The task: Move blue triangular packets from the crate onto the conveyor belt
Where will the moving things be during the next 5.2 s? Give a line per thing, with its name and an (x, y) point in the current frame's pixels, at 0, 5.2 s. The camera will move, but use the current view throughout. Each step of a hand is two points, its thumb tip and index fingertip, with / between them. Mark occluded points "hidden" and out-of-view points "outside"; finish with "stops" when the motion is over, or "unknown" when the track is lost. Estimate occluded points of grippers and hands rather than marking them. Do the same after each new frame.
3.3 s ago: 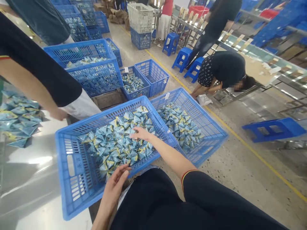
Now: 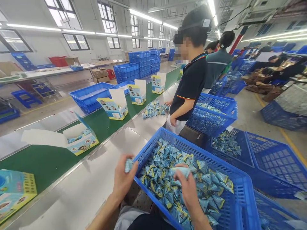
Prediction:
small bunch of blue triangular packets: (181, 173) (253, 217)
right hand: (178, 168)/(178, 166) outside/(240, 200)

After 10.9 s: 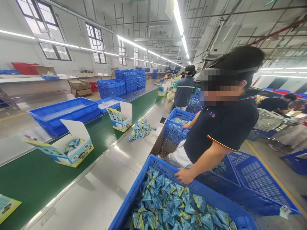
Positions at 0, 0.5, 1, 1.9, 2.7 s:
blue triangular packet: hidden hidden hidden (74, 220) (56, 192)
small bunch of blue triangular packets: hidden hidden hidden outside (97, 195)

